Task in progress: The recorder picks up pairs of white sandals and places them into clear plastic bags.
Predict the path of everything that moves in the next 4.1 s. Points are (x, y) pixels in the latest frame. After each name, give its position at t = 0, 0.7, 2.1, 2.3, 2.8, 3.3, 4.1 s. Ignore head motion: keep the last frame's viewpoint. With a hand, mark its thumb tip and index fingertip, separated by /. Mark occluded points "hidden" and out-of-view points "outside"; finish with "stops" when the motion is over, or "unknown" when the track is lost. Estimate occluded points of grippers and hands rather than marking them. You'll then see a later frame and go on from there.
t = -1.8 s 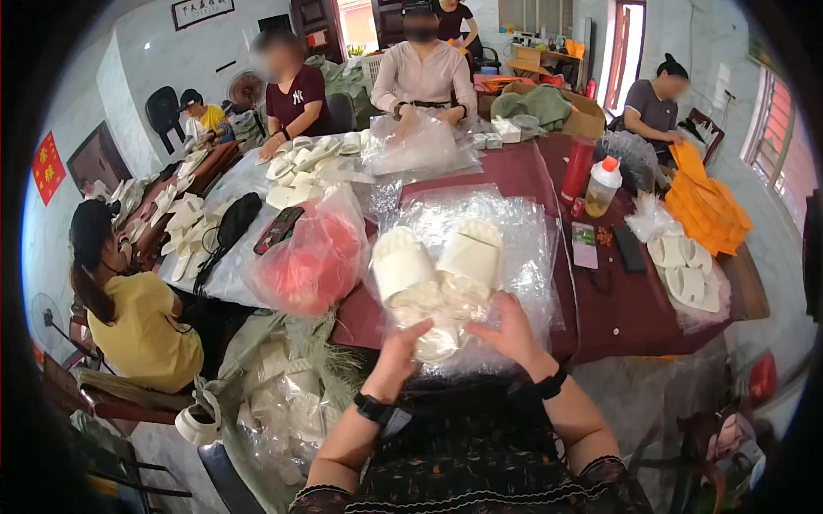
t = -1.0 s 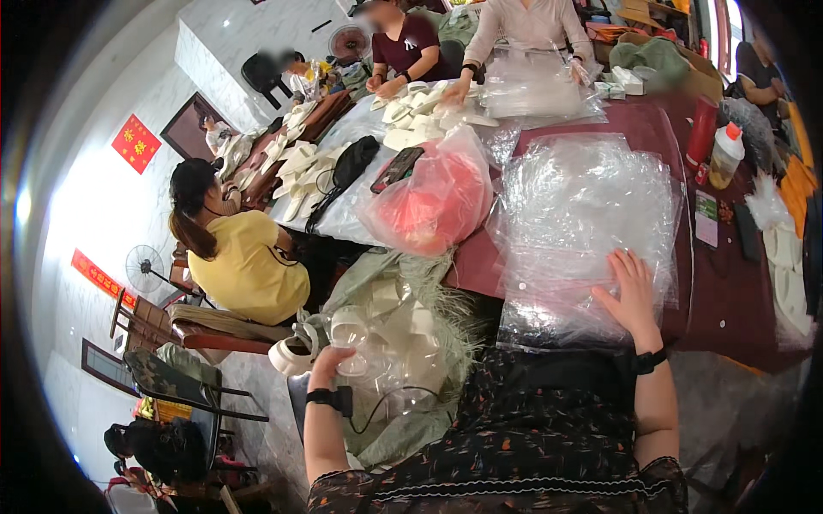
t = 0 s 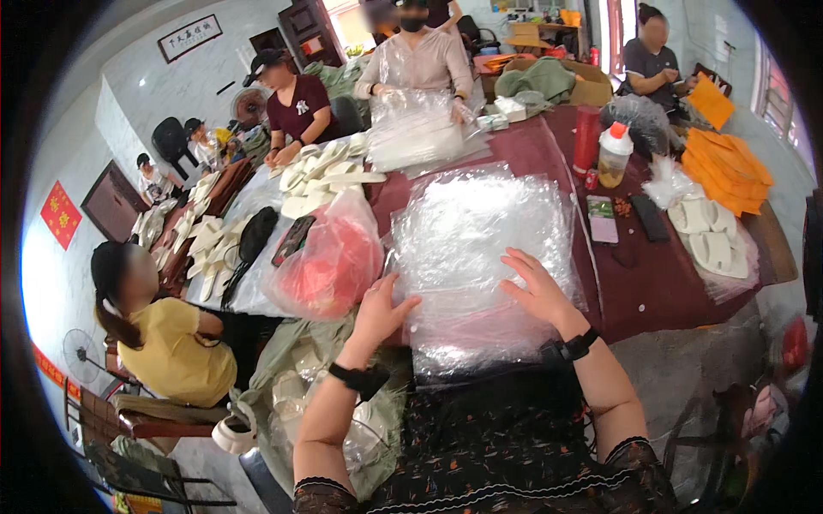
stack of clear plastic bags: (482, 267) (482, 266) (477, 288) (476, 283) (472, 276) (476, 268) (476, 268)
left hand: (418, 301)/(398, 274) (424, 272)/(404, 274) (416, 290)/(383, 272) (427, 287)/(397, 265) (475, 307)/(463, 262) (474, 323)/(468, 280) (406, 180)/(384, 183)
right hand: (503, 289)/(505, 260) (513, 229)/(532, 211) (545, 263)/(568, 250) (529, 258)/(547, 234) (501, 316)/(503, 282) (502, 309)/(507, 277) (501, 316)/(507, 282)

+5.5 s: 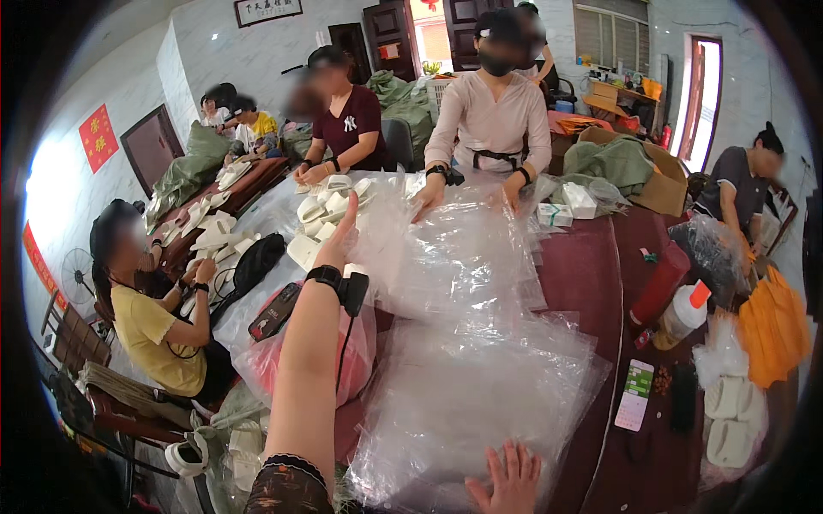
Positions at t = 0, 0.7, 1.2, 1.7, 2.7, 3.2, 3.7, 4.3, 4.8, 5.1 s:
loose bunch of clear plastic bags: (444, 257) (473, 246) (492, 256) (491, 262) (502, 254) (508, 261) (514, 235) (487, 361) (481, 440) (472, 453)
left hand: (355, 196)/(358, 211) (407, 259)/(414, 265) (414, 274)/(417, 278) (428, 287)/(431, 288) (442, 274)/(444, 279) (450, 280)/(450, 285) (446, 228)/(454, 223) (419, 431)/(436, 400) (451, 473)/(461, 465) (417, 500)/(440, 499)
right hand: (475, 482)/(498, 451) (472, 483)/(495, 450) (474, 486)/(499, 451) (542, 313)/(546, 271) (502, 297)/(505, 276) (470, 313)/(474, 290) (556, 305)/(562, 300) (632, 354)/(634, 336) (499, 479)/(500, 466) (476, 478)/(475, 464)

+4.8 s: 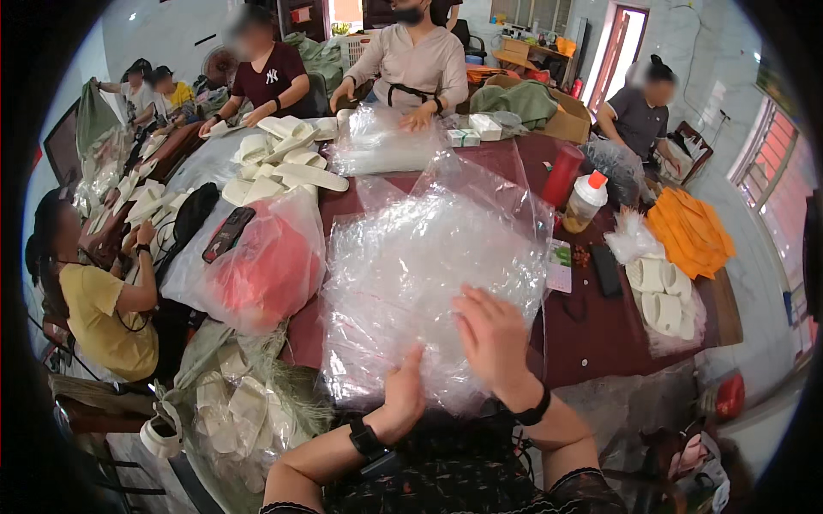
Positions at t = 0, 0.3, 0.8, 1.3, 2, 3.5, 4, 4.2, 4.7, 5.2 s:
stack of clear plastic bags: (424, 328) (424, 328) (430, 322) (427, 311) (415, 318) (423, 313) stops
loose bunch of clear plastic bags: (437, 276) (432, 291) (435, 302) (434, 295) (420, 307) (405, 315) (394, 307) (394, 309) (400, 318) (403, 317)
left hand: (416, 346)/(421, 342) (393, 376)/(413, 379) (387, 338)/(379, 293) (371, 337)/(333, 280) (329, 322)/(319, 284) (308, 345)/(313, 339) (311, 360)/(313, 355) (310, 359)/(311, 353) (311, 354)/(312, 349) (307, 351)/(310, 346)
right hand: (462, 318)/(459, 302) (439, 347)/(435, 332) (439, 376)/(434, 356) (474, 327)/(501, 296) (463, 318)/(490, 272) (456, 293)/(453, 250) (460, 245)/(465, 211) (461, 242)/(454, 217) (457, 243)/(473, 202) (463, 255)/(455, 226)

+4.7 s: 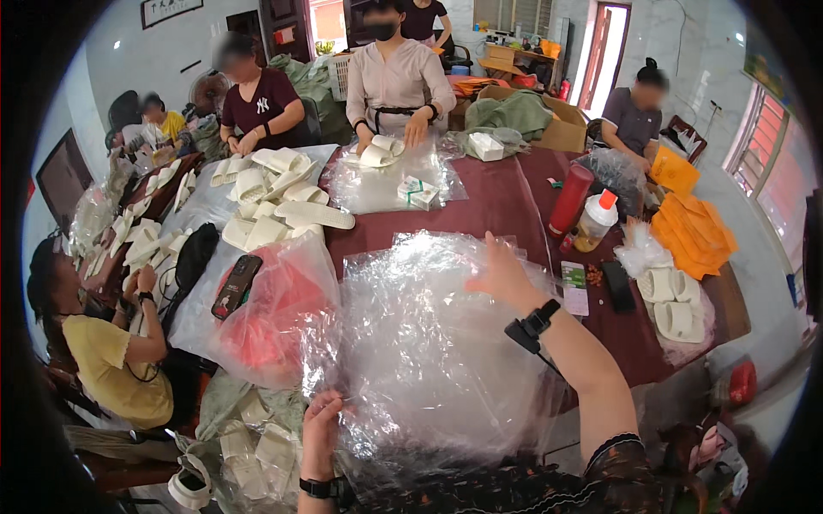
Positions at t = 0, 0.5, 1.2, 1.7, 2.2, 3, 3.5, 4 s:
loose bunch of clear plastic bags: (424, 360) (427, 359) (421, 374) (434, 333) (394, 356) (446, 365) (449, 363) (441, 348)
left hand: (337, 403)/(337, 398) (333, 400)/(334, 394) (327, 403)/(327, 397) (303, 409)/(301, 403) (270, 412)/(270, 401) (398, 337)/(373, 312) (396, 349)/(360, 314) (400, 354)/(361, 320)
right hand: (473, 278)/(486, 235) (481, 292)/(472, 264) (474, 292)/(475, 287) (512, 251)/(515, 251) (511, 357)/(505, 360) (494, 402)/(492, 395) (533, 430)/(537, 408) (464, 367)/(462, 332)

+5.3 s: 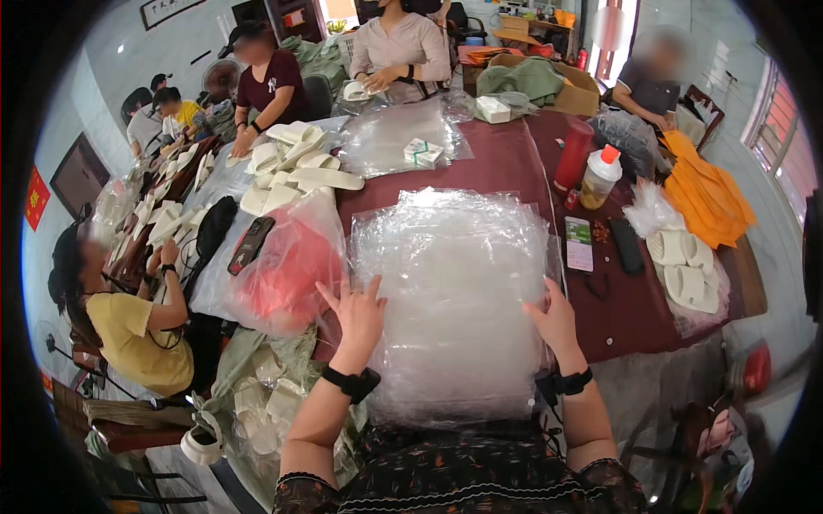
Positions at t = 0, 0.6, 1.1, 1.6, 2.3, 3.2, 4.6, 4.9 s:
stack of clear plastic bags: (450, 308) (452, 297) (448, 287) stops
single clear plastic bag: hidden hidden hidden (438, 307) (416, 316) (250, 230) (441, 287) (446, 291)
left hand: (383, 301)/(378, 277) (425, 313)/(414, 268) (409, 316)/(394, 280) (356, 324)/(317, 300) (337, 317)/(333, 302) (174, 265)/(170, 249) (391, 349)/(372, 333) (383, 372)/(392, 350)
right hand: (526, 307)/(545, 281) (514, 284)/(533, 250) (478, 304)/(486, 271) (462, 318)/(464, 282) (462, 327)/(464, 291) (459, 327)/(464, 290) (504, 302)/(498, 288) (503, 291)/(515, 262)

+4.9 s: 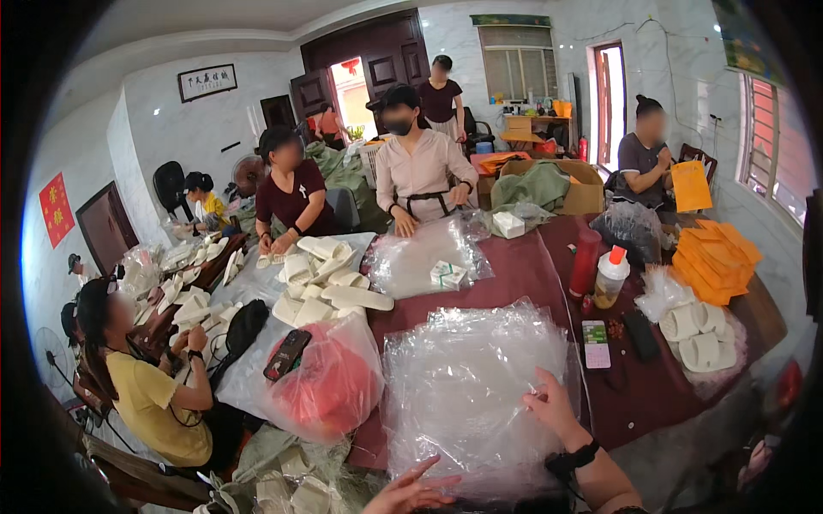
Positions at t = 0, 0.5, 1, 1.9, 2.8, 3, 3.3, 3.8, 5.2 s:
white sandal: (358, 298) (358, 298) (358, 298) (358, 298) (358, 298) (358, 298) (358, 298) (351, 302) (417, 202)
left hand: (419, 478)/(426, 459) (465, 434)/(457, 406) (468, 449)/(461, 418) stops
right hand: (528, 400)/(537, 373) (525, 402)/(543, 375) (544, 446)/(556, 412) (466, 432)/(479, 394) (475, 439)/(484, 407) (469, 445)/(475, 412) (478, 446)/(486, 413) (476, 453)/(484, 421) (478, 446)/(487, 414)

